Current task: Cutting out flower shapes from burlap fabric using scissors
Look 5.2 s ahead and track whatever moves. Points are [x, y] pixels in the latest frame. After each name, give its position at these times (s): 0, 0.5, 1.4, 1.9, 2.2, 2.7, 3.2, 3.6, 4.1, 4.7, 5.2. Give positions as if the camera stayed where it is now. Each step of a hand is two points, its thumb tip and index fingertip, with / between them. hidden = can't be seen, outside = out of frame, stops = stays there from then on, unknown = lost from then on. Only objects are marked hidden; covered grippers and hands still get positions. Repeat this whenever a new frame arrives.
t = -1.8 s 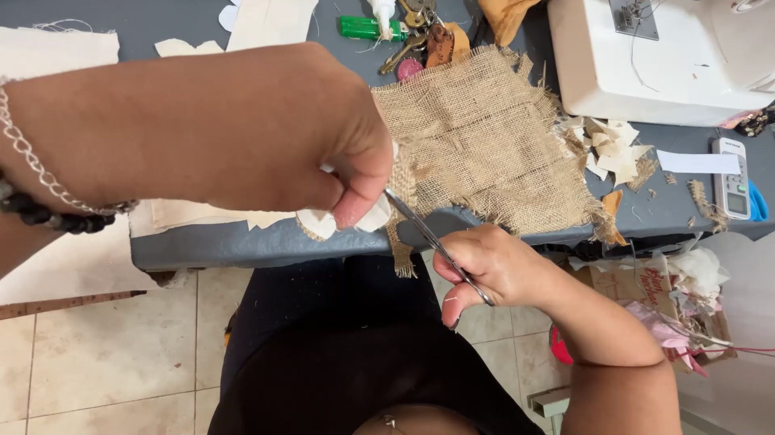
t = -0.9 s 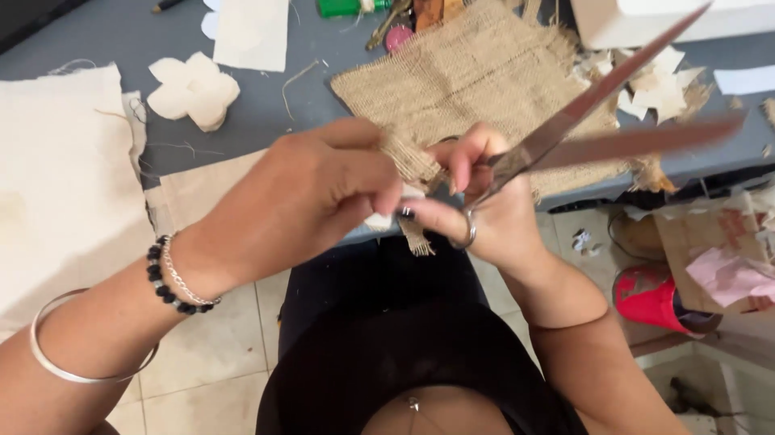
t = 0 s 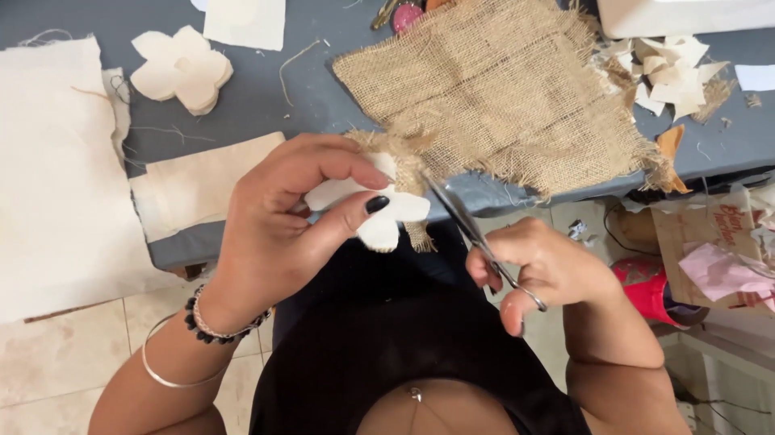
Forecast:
metal scissors: [475, 236] [465, 232] [439, 220] [434, 199] [432, 196] [450, 220] [444, 236] [430, 208] [440, 220] [457, 143] [470, 91]
white flower template with center hole: [373, 203] [396, 223] [412, 230] [415, 227] [411, 226] [377, 216] [360, 219] [369, 235] [343, 233] [370, 240] [351, 185]
burlap flower cutout: [400, 181] [421, 203] [432, 221] [436, 219] [433, 219] [402, 202] [387, 208] [396, 222] [377, 222] [359, 204] [350, 186]
small ragged burlap scrap: [394, 155] [388, 155] [380, 160] [381, 160] [376, 158] [381, 151] [375, 150] [363, 150] [379, 153] [401, 157] [370, 162]
left hand: [373, 196]/[379, 180] [395, 213]/[393, 201] [404, 213]/[413, 200] [400, 214]/[396, 200] [394, 216]/[393, 201] [370, 203]/[373, 184] [356, 205]/[363, 186] [371, 219]/[384, 200] [353, 219]/[373, 204] [370, 231]/[360, 191] [317, 224]/[302, 194]
right hand: [517, 328]/[485, 280] [510, 325]/[472, 281] [452, 319]/[428, 267] [433, 318]/[429, 275] [432, 308]/[439, 266] [465, 310]/[453, 251] [478, 332]/[448, 274] [451, 306]/[446, 253] [449, 297]/[466, 249] [401, 216]/[403, 187] [394, 150]/[405, 157]

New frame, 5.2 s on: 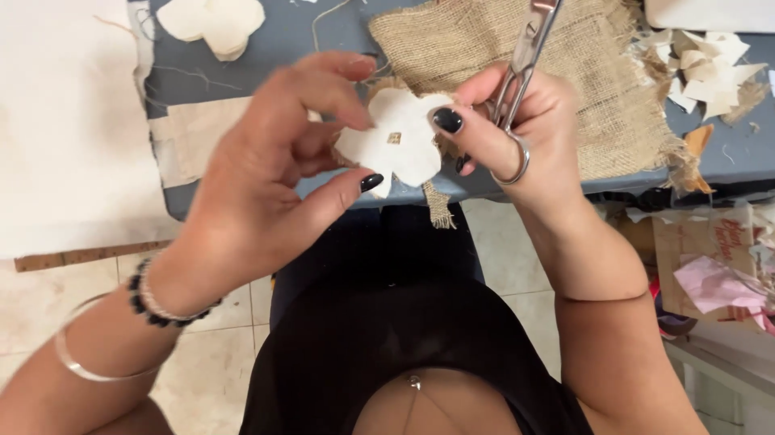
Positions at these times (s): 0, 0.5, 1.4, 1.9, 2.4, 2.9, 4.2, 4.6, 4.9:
metal scissors: [528, 51] [527, 73] [498, 128] [480, 128] [608, 66] [457, 74] [500, 266] [489, 239] [481, 236]
white flower template with center hole: [395, 138] [388, 141] [384, 212] [383, 199] [482, 80] [309, 98] stops
burlap flower cutout: [395, 138] [386, 140] [373, 182] [376, 168] [353, 171] [334, 172] [434, 226] [449, 219] [446, 218]
left hand: [359, 172]/[356, 133] [350, 167]/[371, 120] [349, 222]/[351, 199] [349, 209]/[345, 185] [316, 192]/[304, 182] [311, 208]/[303, 175] [450, 246]/[442, 227] [467, 237]/[462, 226] [467, 233]/[462, 230]
right hand: [439, 108]/[448, 117] [436, 125]/[446, 92] [419, 203]/[443, 162] [412, 187]/[427, 181] [519, 84]/[547, 80] [402, 61]/[413, 85] [500, 380]/[455, 282] [469, 357]/[441, 273] [462, 350]/[441, 268]

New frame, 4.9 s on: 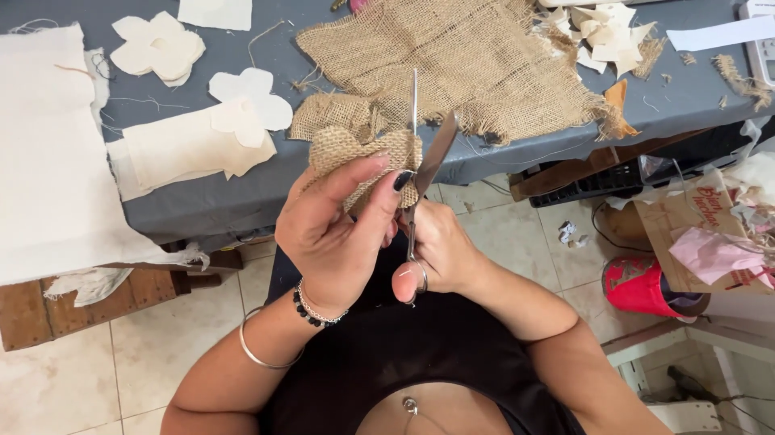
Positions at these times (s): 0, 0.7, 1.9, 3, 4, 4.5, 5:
metal scissors: [415, 187] [410, 188] [425, 206] [424, 211] [419, 216] [420, 223] [537, 128]
burlap flower cutout: [366, 162] [352, 154] [358, 185] [334, 190] [337, 195] [332, 196] [311, 226]
left hand: [391, 176]/[380, 167] [378, 168]/[361, 155] [382, 196]/[382, 182] [357, 200]/[358, 190] [363, 208]/[370, 195] [346, 210]/[356, 202] [298, 253]/[322, 244]
right hand: [410, 291]/[392, 234] [397, 277]/[402, 243] [421, 293]/[414, 247] [418, 288]/[438, 256] [419, 294]/[428, 260] [419, 295]/[435, 264] [428, 172]/[455, 157]

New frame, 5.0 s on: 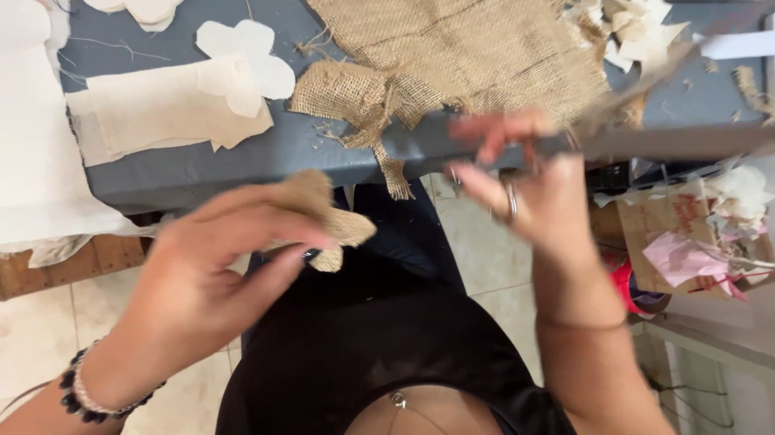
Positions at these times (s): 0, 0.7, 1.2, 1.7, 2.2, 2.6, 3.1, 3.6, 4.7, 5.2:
metal scissors: [581, 135] outside outside outside outside outside outside outside outside outside
burlap flower cutout: [317, 221] outside outside outside outside outside outside outside outside outside
small ragged burlap scrap: [354, 97] outside outside outside outside outside outside outside outside outside
left hand: [300, 250]/[330, 245] outside outside outside outside outside outside outside outside outside
right hand: [451, 170]/[482, 156] outside outside outside outside outside outside outside outside outside

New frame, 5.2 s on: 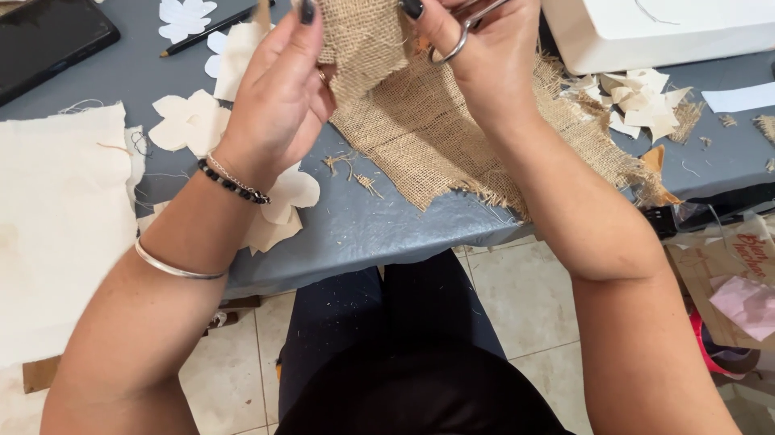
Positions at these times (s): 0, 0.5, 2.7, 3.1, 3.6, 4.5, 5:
metal scissors: [478, 17] hidden [487, 31] [430, 13] outside [488, 13] [486, 15]
burlap flower cutout: [361, 42] [357, 38] [313, 49] [361, 8] [384, 25] [360, 49] [358, 52]
small ragged burlap scrap: [357, 14] [385, 11] [347, 50] [375, 23] outside [393, 7] [394, 12]
left hand: [320, 17]/[350, 1] [342, 55]/[354, 14] [316, 19]/[315, 5] [313, 26]/[337, 15] [333, 78]/[365, 17] [351, 44]/[312, 15] [352, 43]/[321, 30]
right hand: outside/[420, 24] outside outside/[420, 19] [411, 52]/[398, 54] [414, 4]/[452, 7] [394, 16]/[409, 18] [390, 18]/[409, 27]

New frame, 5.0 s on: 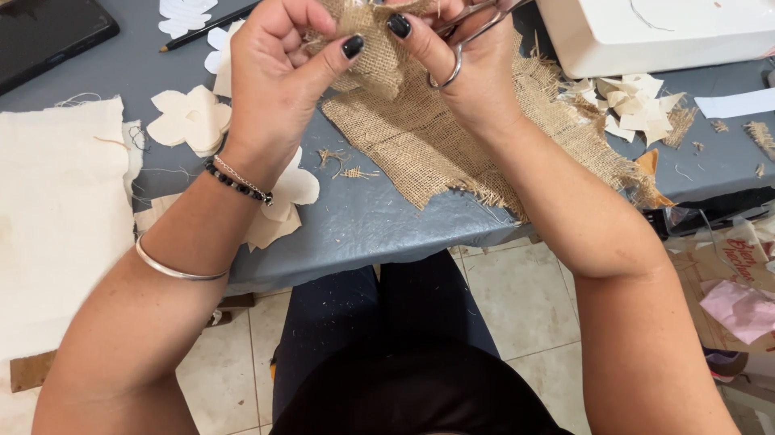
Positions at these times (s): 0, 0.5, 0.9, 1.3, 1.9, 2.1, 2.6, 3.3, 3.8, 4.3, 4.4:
metal scissors: [490, 17] [484, 19] [477, 18] [464, 22] [473, 20] [476, 19] [481, 11] outside outside outside outside
burlap flower cutout: [363, 51] [358, 48] [356, 51] [364, 53] [378, 38] [379, 39] [374, 41] [358, 45] [355, 46] [365, 57] [373, 60]
small ragged burlap scrap: [400, 12] [370, 12] [370, 14] [396, 15] [400, 9] [401, 7] [403, 2] [383, 5] [381, 11] [387, 16] [391, 15]
left hand: [357, 42]/[326, 28] [332, 25]/[297, 20] [330, 24]/[299, 24] [338, 29]/[306, 25] [360, 51]/[353, 1] [368, 56]/[354, 7] [361, 50]/[335, 21] [340, 34]/[311, 28] [343, 34]/outside [341, 34]/[337, 29] [351, 44]/[343, 26]
right hand: [396, 17]/[414, 27] [403, 8]/[414, 47] [398, 11]/[409, 47] [389, 28]/[441, 16] outside/[428, 9] outside/[421, 5] [399, 9]/[414, 26] [409, 15]/outside [406, 14]/outside [393, 26]/outside [395, 23]/outside

